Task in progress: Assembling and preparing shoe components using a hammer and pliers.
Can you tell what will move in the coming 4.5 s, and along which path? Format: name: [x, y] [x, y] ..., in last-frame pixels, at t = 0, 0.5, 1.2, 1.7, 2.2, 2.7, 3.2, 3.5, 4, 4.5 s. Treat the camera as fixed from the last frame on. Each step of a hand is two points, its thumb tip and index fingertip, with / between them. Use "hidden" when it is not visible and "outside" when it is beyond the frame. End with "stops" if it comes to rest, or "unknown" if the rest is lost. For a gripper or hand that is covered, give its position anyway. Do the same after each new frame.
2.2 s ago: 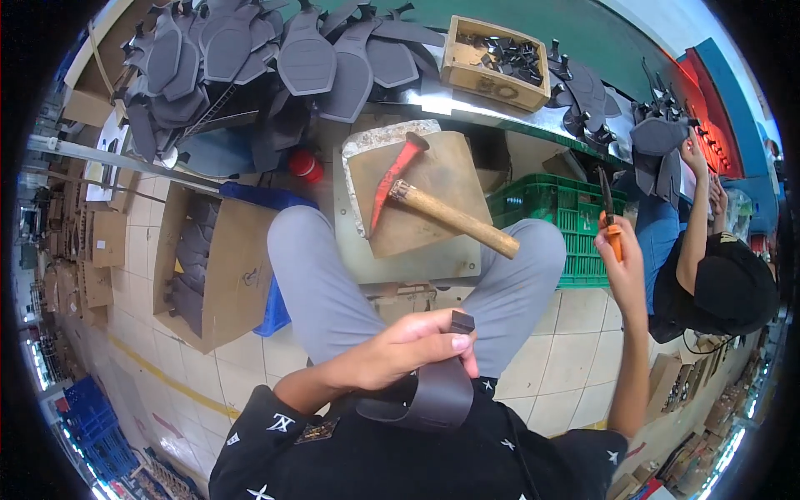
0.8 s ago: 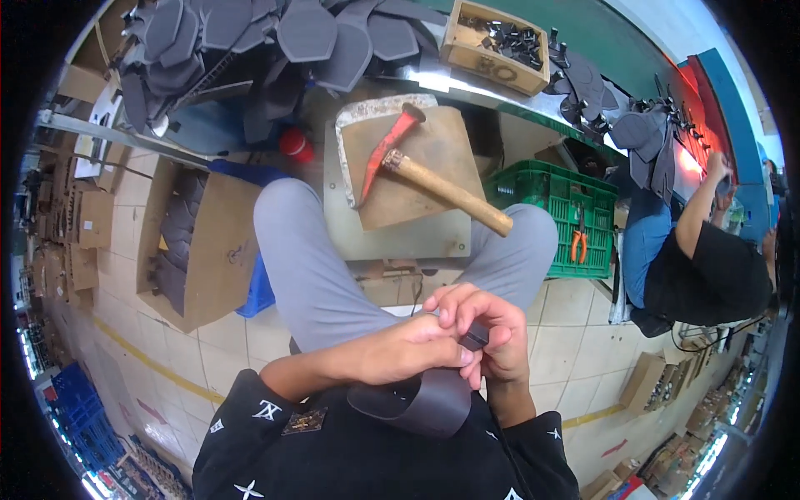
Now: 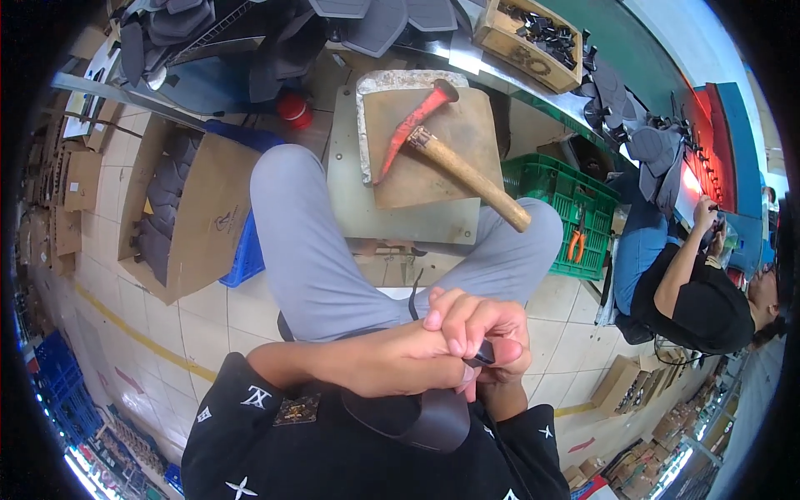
red-headed hammer: [450, 162] [450, 162] [450, 162] [450, 162] [450, 162] [450, 162] [467, 185] [538, 253] [537, 244] [605, 235]
gray heeled shoe sole: [440, 412] [444, 414] [449, 340] outside outside stops
gray heeled shoe sole: hidden hidden hidden hidden [643, 130] hidden [415, 328] [434, 226] [477, 230] [477, 230]
left hand: [470, 376]/[465, 396] [467, 382]/[473, 382] [456, 341]/[472, 299] outside outside [582, 132]/[590, 22] [444, 134]/[445, 93] [463, 101]/[397, 43] [531, 36]/[538, 33] [603, 190]/[658, 121]
right hand: [534, 351]/[463, 348] [502, 365]/[478, 330] [517, 293]/[521, 277] [591, 196]/[599, 182] [609, 125]/[619, 122] [661, 120]/[677, 91] [486, 228]/[501, 220] [510, 263]/[507, 265] [534, 232]/[522, 244] [593, 224]/[578, 194]

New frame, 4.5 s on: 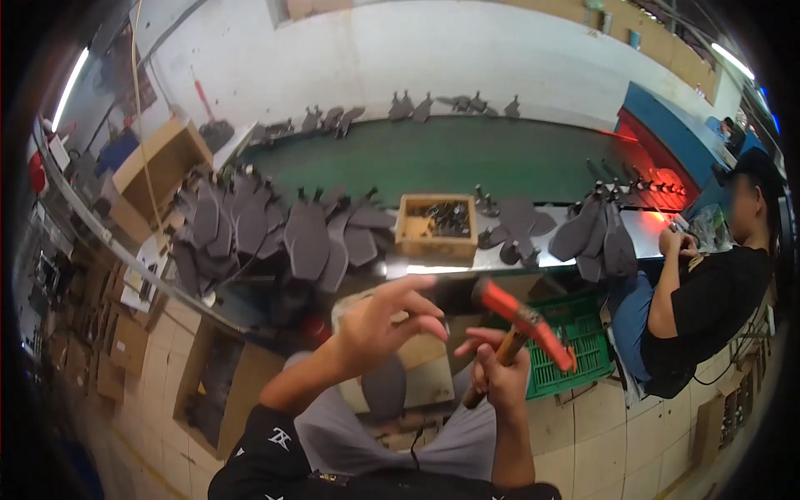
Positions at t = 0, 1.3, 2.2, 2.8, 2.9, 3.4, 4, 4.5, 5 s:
red-headed hammer: [509, 346] [386, 303] [386, 312] [390, 317] [410, 317] [394, 326] [424, 314] [441, 314] [451, 323]
gray heeled shoe sole: [384, 379] [399, 374] [394, 370] [400, 369] [399, 376] [375, 420] [329, 363] [304, 286] [313, 299]
left hand: [436, 327]/[425, 275] [383, 318]/[380, 301] [380, 319]/[378, 301] [389, 327]/[376, 289] [384, 326]/[380, 306] [357, 370]/[363, 356] [342, 302]/[359, 302] [343, 301]/[355, 298] [351, 317]/[364, 311]
right hand: [482, 345]/[471, 331] [392, 310]/[383, 298] [392, 334]/[394, 305] [390, 329]/[383, 301] [411, 338]/[412, 325] [404, 341]/[394, 317] [414, 323]/[441, 311] [437, 314]/[441, 316] [456, 305]/[450, 316]

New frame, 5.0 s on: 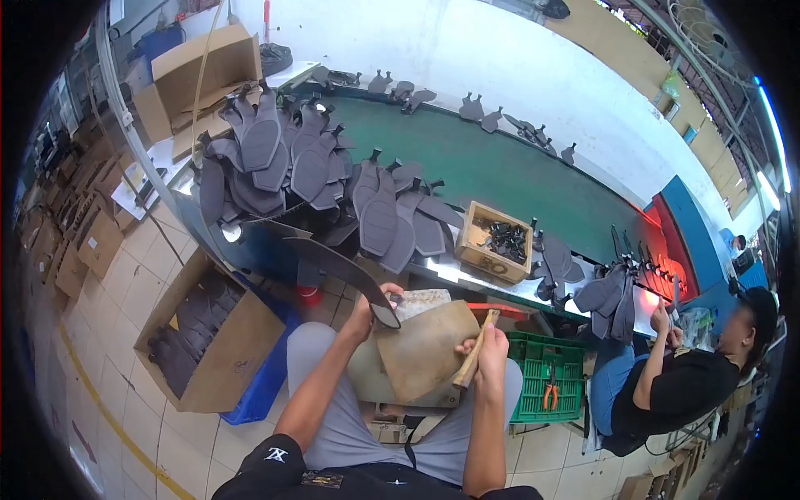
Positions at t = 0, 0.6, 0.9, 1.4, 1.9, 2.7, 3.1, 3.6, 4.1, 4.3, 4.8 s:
red-headed hammer: [482, 335] [475, 324] [456, 313] [441, 336] stops
orange-handled pliers: [551, 390] [551, 390] [551, 390] [551, 390] [560, 389] [512, 411] [511, 423] [502, 432] [497, 427] [498, 425] [509, 423]
gray heeled shoe sole: [344, 269] [420, 374] [414, 420] [443, 459] [465, 446] [465, 457] [457, 473] [446, 474] [446, 471] [448, 470] [450, 463]
brown square pad: [428, 350] [416, 325] stops
small black heel tip: hidden [410, 310] [416, 348] [461, 402] [483, 396] [480, 402] hidden hidden hidden hidden [464, 412]
left hand: [390, 303]/[399, 298] [406, 324]/[416, 314] [418, 364]/[425, 364] [461, 419]/[469, 432] [484, 404]/[487, 419] [481, 416]/[482, 428] [474, 433]/[474, 439] [460, 432]/[459, 444] [454, 427]/[448, 438] [452, 423]/[445, 434] [462, 427]/[466, 439]
right hand: [492, 320]/[481, 328] [482, 310]/[472, 313] [451, 326]/[464, 314] [561, 356]/[565, 365] [550, 395]/[552, 397] [526, 434]/[513, 425] [524, 443]/[515, 432] [512, 449]/[510, 443] [514, 445]/[510, 438] [516, 441]/[512, 434] [527, 449]/[515, 444]

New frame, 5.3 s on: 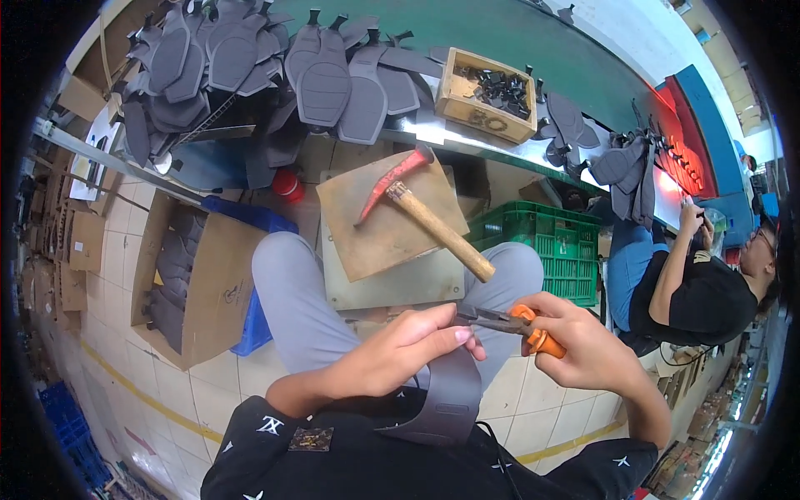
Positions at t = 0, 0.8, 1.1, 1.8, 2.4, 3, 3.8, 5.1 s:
red-headed hammer: [425, 217] [425, 217] [425, 217] [425, 217] [425, 217] [512, 280] [531, 285] [534, 282]
orange-handled pliers: [518, 325] [516, 343] [516, 349] [564, 269] [571, 274] stops
gray heeled shoe sole: [452, 385] [445, 406] [444, 410] [354, 401] [396, 354] [353, 96] stops
gray heeled shoe sole: hidden hidden hidden hidden hidden hidden [595, 129] [449, 203]
small black heel tip: [465, 311] hidden hidden hidden [374, 249] hidden hidden hidden
left hand: [465, 330]/[475, 350] [460, 356]/[464, 377] [463, 366]/[461, 383] [355, 307]/[365, 316] [384, 265]/[396, 261] [354, 55]/[335, 26] [586, 164]/[591, 148] [447, 72]/[445, 65]
right hand: [542, 359]/[529, 344] [535, 371]/[532, 362] [538, 377]/[532, 365] [554, 272]/[556, 275] [427, 250]/[450, 218] [491, 296]/[501, 290] [502, 289]/[496, 301] [509, 289]/[503, 301]

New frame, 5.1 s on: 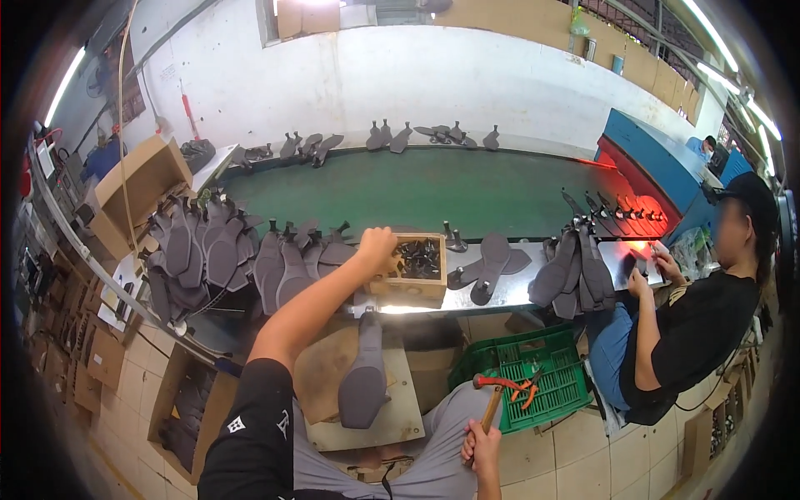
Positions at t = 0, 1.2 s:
red-headed hammer: [491, 409] [396, 383]
left hand: [385, 250]/[383, 244] [362, 411]/[349, 401]
right hand: [472, 420]/[470, 432] [377, 408]/[383, 390]

